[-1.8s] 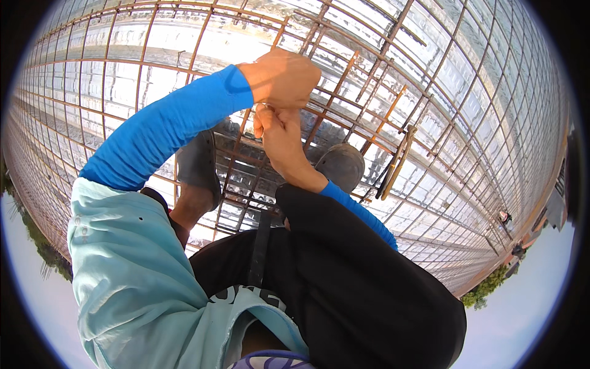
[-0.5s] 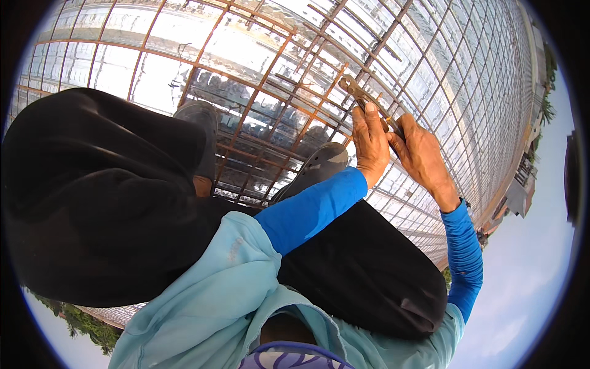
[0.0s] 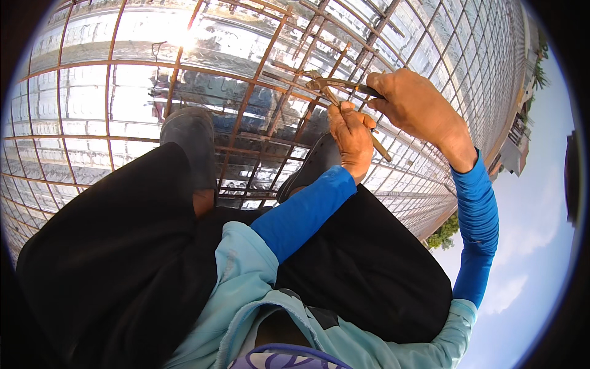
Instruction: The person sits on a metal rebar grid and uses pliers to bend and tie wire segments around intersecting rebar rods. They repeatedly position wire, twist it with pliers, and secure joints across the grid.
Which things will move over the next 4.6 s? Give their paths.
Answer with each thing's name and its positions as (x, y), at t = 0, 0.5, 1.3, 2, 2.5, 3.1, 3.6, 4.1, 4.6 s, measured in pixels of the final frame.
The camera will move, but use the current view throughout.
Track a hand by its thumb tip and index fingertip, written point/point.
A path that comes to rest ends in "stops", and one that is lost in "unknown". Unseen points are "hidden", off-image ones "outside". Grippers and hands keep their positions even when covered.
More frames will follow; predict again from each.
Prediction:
rusty long-handled pliers: (348, 98) (340, 91) (337, 83) (333, 72) (335, 83) (344, 86) (339, 94) (350, 90) (356, 88)
left hand: (344, 100)/(352, 109) (335, 92)/(347, 98) (338, 83)/(353, 99) (338, 71)/(360, 85) (344, 70)/(346, 87) (354, 72)/(355, 88) (352, 75)/(352, 97) (364, 83)/(363, 100) (347, 76)/(345, 93)
right hand: (374, 102)/(380, 94) (366, 88)/(375, 84) (389, 105)/(356, 57) (376, 82)/(352, 52) (375, 105)/(383, 102) (380, 106)/(380, 100) (373, 117)/(380, 116) (375, 116)/(377, 111) (379, 99)/(376, 103)

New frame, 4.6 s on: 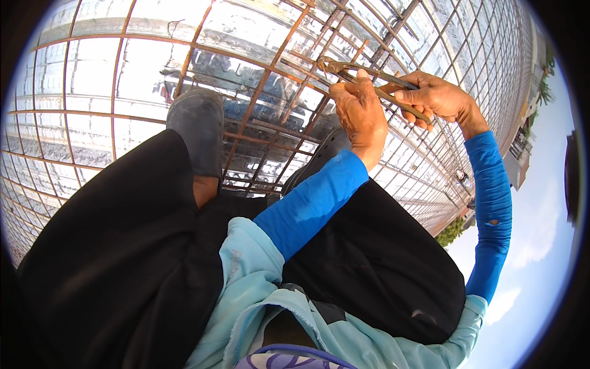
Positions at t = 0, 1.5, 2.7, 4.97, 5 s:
rusty long-handled pliers: (373, 81) (369, 65) (378, 79) (409, 125) (419, 130)
left hand: (364, 69)/(360, 87) (378, 53)/(381, 67) (382, 68)/(377, 88) (415, 127)/(396, 121) (418, 124)/(393, 112)
right hand: (395, 94)/(391, 100) (410, 77)/(389, 59) (394, 90)/(392, 95) (420, 171)/(412, 144) (423, 175)/(417, 147)

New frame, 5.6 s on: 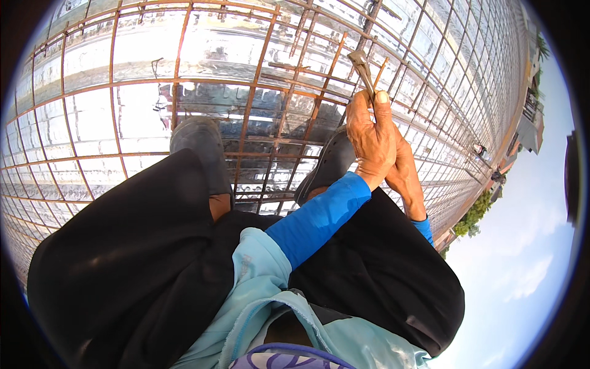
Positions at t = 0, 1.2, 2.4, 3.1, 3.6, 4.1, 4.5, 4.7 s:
rusty long-handled pliers: (369, 87) (344, 82) (330, 91) (320, 86) (327, 84) (334, 81) (318, 82) (311, 88)
left hand: (381, 94)/(379, 105) (331, 92)/(356, 95) (383, 109)/(389, 109) (387, 124)/(395, 127) (408, 173)/(405, 164) (406, 167)/(403, 161) stops
right hand: (372, 145)/(376, 119) (365, 106)/(381, 84) (343, 112)/(355, 84) (336, 110)/(343, 92) (343, 114)/(336, 105) (344, 120)/(341, 103) (331, 114)/(336, 98) (325, 116)/(334, 103)

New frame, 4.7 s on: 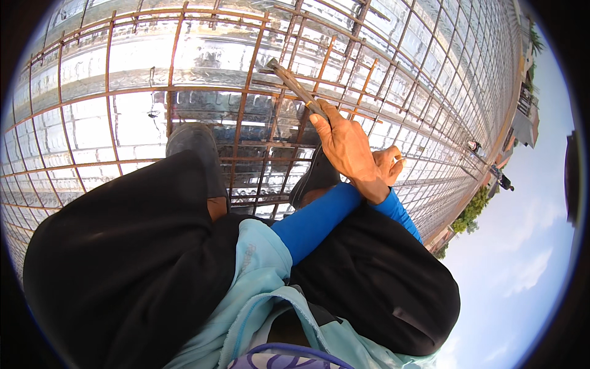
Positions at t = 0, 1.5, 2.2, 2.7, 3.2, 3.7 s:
rusty long-handled pliers: (300, 90) (432, 122) (346, 120) (346, 111) (353, 112) (351, 110)
left hand: (401, 162)/(397, 155) (390, 141)/(384, 135) (404, 114)/(412, 100) (360, 161)/(395, 120) (345, 154)/(367, 117) (355, 173)/(377, 134)
right hand: (314, 117)/(323, 104) (395, 132)/(396, 147) (328, 143)/(328, 145) (323, 137)/(326, 145) (332, 133)/(328, 140) (330, 130)/(325, 135)

